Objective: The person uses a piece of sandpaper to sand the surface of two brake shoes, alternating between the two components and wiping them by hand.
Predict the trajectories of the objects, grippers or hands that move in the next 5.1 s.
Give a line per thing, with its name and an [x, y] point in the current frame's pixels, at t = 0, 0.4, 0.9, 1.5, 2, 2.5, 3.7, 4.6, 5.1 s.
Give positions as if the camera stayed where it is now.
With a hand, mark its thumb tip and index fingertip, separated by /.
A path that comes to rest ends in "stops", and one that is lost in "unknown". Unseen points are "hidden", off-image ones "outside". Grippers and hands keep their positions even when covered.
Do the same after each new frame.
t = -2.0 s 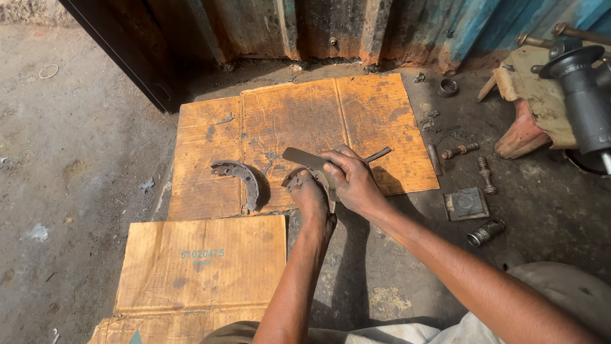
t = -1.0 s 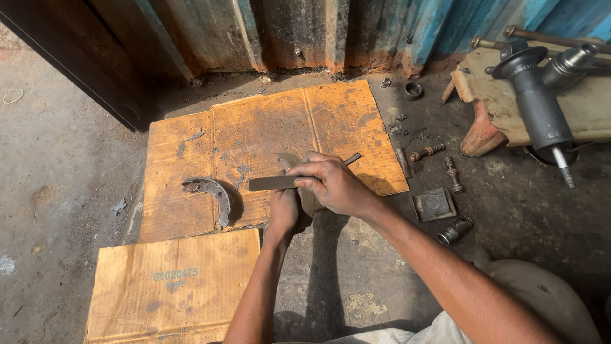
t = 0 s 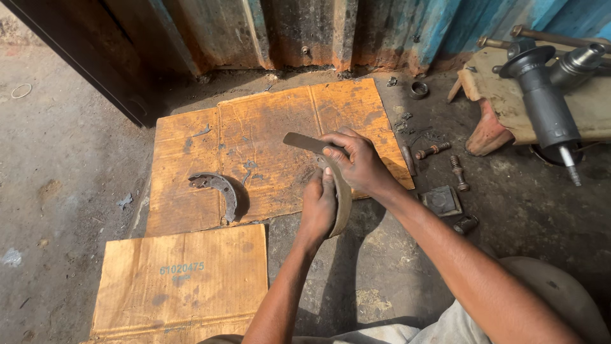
curved metal brake shoe: [341, 194] [320, 191] [318, 189] [313, 164] [323, 153] [333, 158] [273, 164] [280, 177] [293, 166]
flat metal file blade: [318, 147] [306, 168] [308, 168] [325, 146] [348, 136] [349, 141] [298, 174] [297, 175] [308, 157]
left hand: [328, 170]/[336, 175] [296, 167]/[311, 174] [293, 170]/[300, 180] [318, 169]/[308, 161] [326, 164]/[324, 161] [335, 169]/[334, 168] [277, 160]/[282, 171] [287, 172]/[294, 172] [297, 164]/[302, 175]
right hand: [327, 150]/[323, 141] [315, 170]/[307, 161] [307, 174]/[303, 164] [319, 155]/[316, 150] [347, 120]/[328, 127] [335, 132]/[331, 151] [306, 178]/[299, 172] [301, 180]/[296, 169] [310, 166]/[307, 157]

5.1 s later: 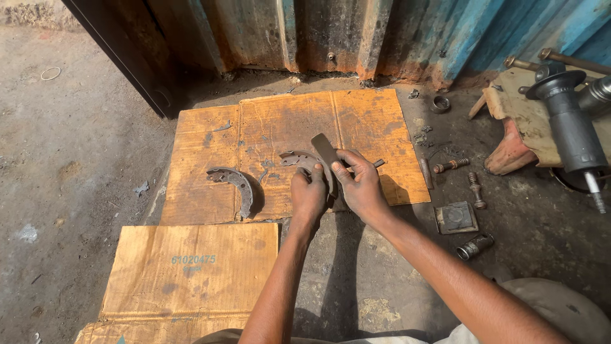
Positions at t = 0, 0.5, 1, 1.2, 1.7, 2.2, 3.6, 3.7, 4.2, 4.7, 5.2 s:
curved metal brake shoe: [314, 165] [317, 171] [318, 172] [341, 177] [314, 172] [317, 167] [329, 153] [320, 152] [339, 161] [326, 160] [329, 166]
flat metal file blade: [330, 158] [331, 165] [327, 159] [343, 150] [326, 163] [325, 156] [347, 144] [340, 149] [348, 143] [339, 151] [345, 158]
left hand: [318, 164]/[321, 175] [321, 168]/[322, 182] [315, 168]/[321, 181] [341, 179]/[341, 186] [321, 168]/[325, 177] [321, 168]/[324, 177] [333, 155]/[331, 171] [326, 154]/[328, 167] [342, 166]/[343, 173] [329, 164]/[333, 171] [333, 168]/[335, 176]
right hand: [332, 166]/[329, 158] [340, 170]/[332, 164] [323, 168]/[315, 161] [345, 155]/[337, 150] [334, 165]/[326, 161] [325, 169]/[316, 163] [346, 153]/[339, 151] [343, 157]/[337, 154] [347, 155]/[340, 151] [341, 160]/[337, 150] [349, 167]/[343, 158]

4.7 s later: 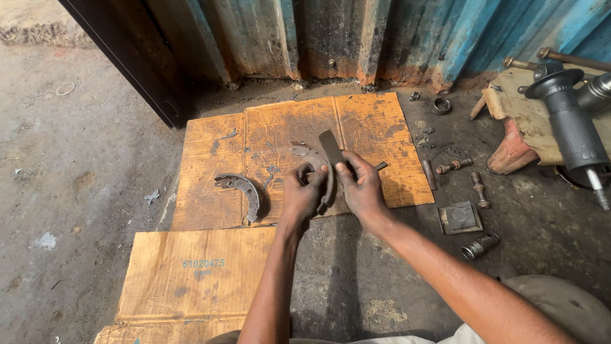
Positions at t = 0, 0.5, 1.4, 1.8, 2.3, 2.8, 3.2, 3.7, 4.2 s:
curved metal brake shoe: [322, 164] [325, 170] [327, 184] [333, 187] [329, 188] [307, 192] [314, 186] [306, 194] [332, 193]
flat metal file blade: [334, 156] [341, 163] [338, 172] [341, 171] [336, 170] [316, 183] [322, 170] [316, 182] [333, 168]
left hand: [325, 169]/[329, 175] [329, 172]/[331, 180] [327, 183]/[332, 195] [334, 191]/[332, 201] [332, 194]/[330, 206] [309, 186]/[315, 196] [315, 187]/[325, 196] [306, 189]/[312, 201] [335, 196]/[337, 207]
right hand: [336, 165]/[332, 155] [345, 171]/[339, 163] [339, 184]/[335, 170] [341, 180]/[335, 171] [333, 182]/[328, 171] [320, 193]/[313, 185] [321, 184]/[315, 175] [326, 187]/[318, 184] [331, 179]/[325, 174]

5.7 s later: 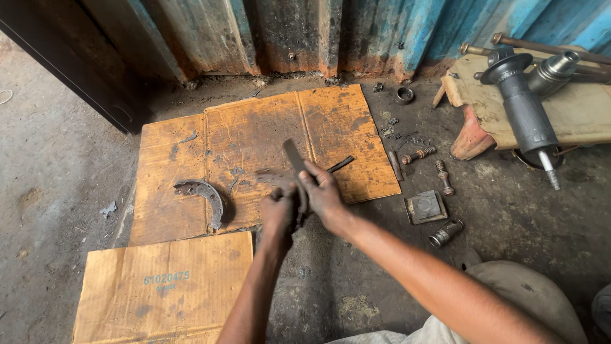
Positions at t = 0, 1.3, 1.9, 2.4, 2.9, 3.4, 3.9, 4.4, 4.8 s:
curved metal brake shoe: [291, 183] [288, 185] [276, 190] [267, 178] [290, 180] [284, 166] [278, 186] [266, 185] [272, 189]
flat metal file blade: [298, 164] [293, 163] [288, 168] [285, 167] [298, 159] [300, 150] [292, 169] [289, 181] [287, 177]
left hand: [291, 182]/[298, 192] [295, 194]/[294, 209] [280, 191]/[284, 205] [272, 180]/[274, 192] [293, 178]/[298, 190] [287, 166]/[289, 173] [282, 182]/[289, 194] [274, 183]/[284, 198] [281, 190]/[289, 202]
right hand: [296, 178]/[293, 165] [296, 171]/[285, 169] [283, 181]/[273, 180] [286, 172]/[276, 169] [299, 172]/[295, 159] [303, 161]/[298, 149] [293, 180]/[287, 169] [298, 191]/[296, 176] [290, 189]/[283, 176]

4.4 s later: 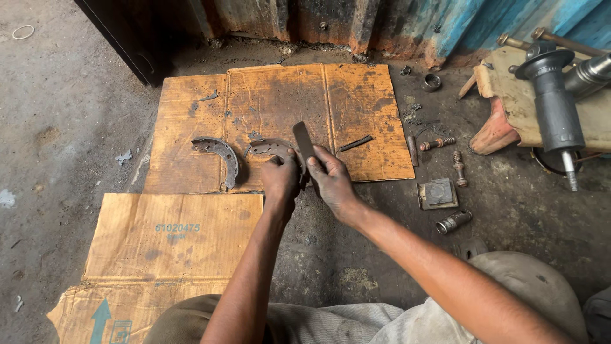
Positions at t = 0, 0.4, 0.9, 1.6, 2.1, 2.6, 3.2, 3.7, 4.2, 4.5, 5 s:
curved metal brake shoe: [285, 150] [291, 155] [287, 150] [294, 160] [295, 163] [295, 158] [289, 163] [294, 160] [283, 163] [292, 164] [293, 165]
left hand: [294, 149]/[302, 165] [300, 157]/[306, 170] [296, 152]/[303, 167] [301, 159]/[309, 175] [300, 159]/[308, 178] [295, 156]/[300, 171] [288, 158]/[299, 171] [295, 159]/[303, 175] [287, 162]/[299, 175] [297, 164]/[308, 180] [297, 165]/[303, 180]
right hand: [316, 161]/[314, 146] [310, 156]/[303, 144] [315, 162]/[310, 150] [313, 162]/[309, 149] [317, 162]/[310, 155] [320, 158]/[310, 156] [303, 167]/[302, 155] [311, 158]/[304, 157] [308, 170]/[302, 161] [314, 167]/[308, 159] [315, 163]/[310, 159]

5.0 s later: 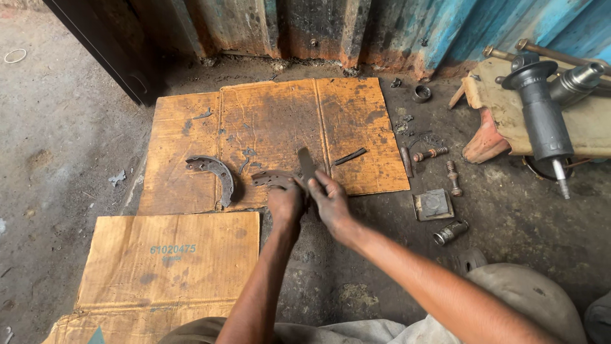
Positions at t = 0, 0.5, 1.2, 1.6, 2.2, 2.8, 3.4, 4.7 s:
curved metal brake shoe: [290, 180] [301, 184] [299, 186] [309, 182] [319, 183] [311, 178] [304, 173] [297, 177]
flat metal file blade: [308, 171] [312, 166] [308, 169] [318, 166] [326, 162] [318, 159] [314, 159] [307, 164]
left hand: [294, 179]/[301, 194] [300, 183]/[308, 197] [303, 188]/[310, 201] [309, 182]/[316, 200] [321, 188]/[327, 203] [312, 182]/[320, 200] [308, 175]/[312, 197] [302, 175]/[312, 187]
right hand: [312, 177]/[307, 172] [309, 177]/[307, 169] [308, 180]/[310, 169] [317, 175]/[312, 169] [325, 175]/[324, 162] [316, 171]/[308, 168] [314, 169]/[308, 158] [309, 172]/[310, 161]

